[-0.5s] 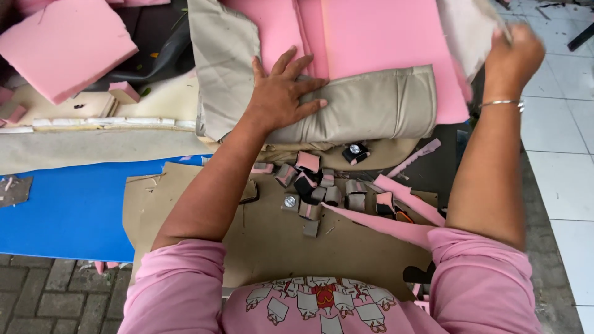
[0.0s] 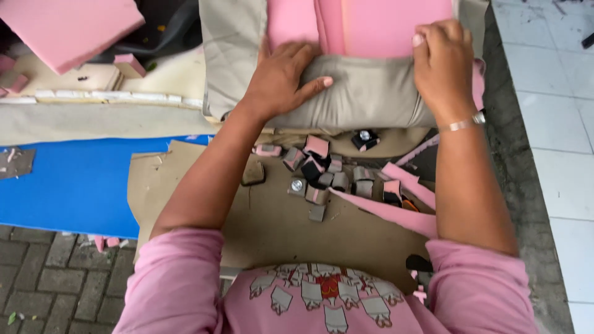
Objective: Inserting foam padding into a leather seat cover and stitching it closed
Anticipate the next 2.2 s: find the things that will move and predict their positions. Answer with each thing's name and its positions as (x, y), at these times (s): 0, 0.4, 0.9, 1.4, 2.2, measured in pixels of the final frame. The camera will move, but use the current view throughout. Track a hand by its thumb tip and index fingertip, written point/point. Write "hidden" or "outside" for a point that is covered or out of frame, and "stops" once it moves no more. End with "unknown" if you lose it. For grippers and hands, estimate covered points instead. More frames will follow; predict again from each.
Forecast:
grey leather seat cover: (329, 95) (328, 122) (321, 91) (324, 88) (329, 89)
left hand: (330, 82)/(321, 57) (325, 95)/(317, 95) (293, 78)/(268, 40) (263, 61)/(266, 55) (333, 86)/(335, 47)
right hand: (416, 45)/(418, 30) (363, 104)/(365, 101) (312, 106)/(316, 67) (278, 102)/(278, 67) (398, 71)/(400, 45)

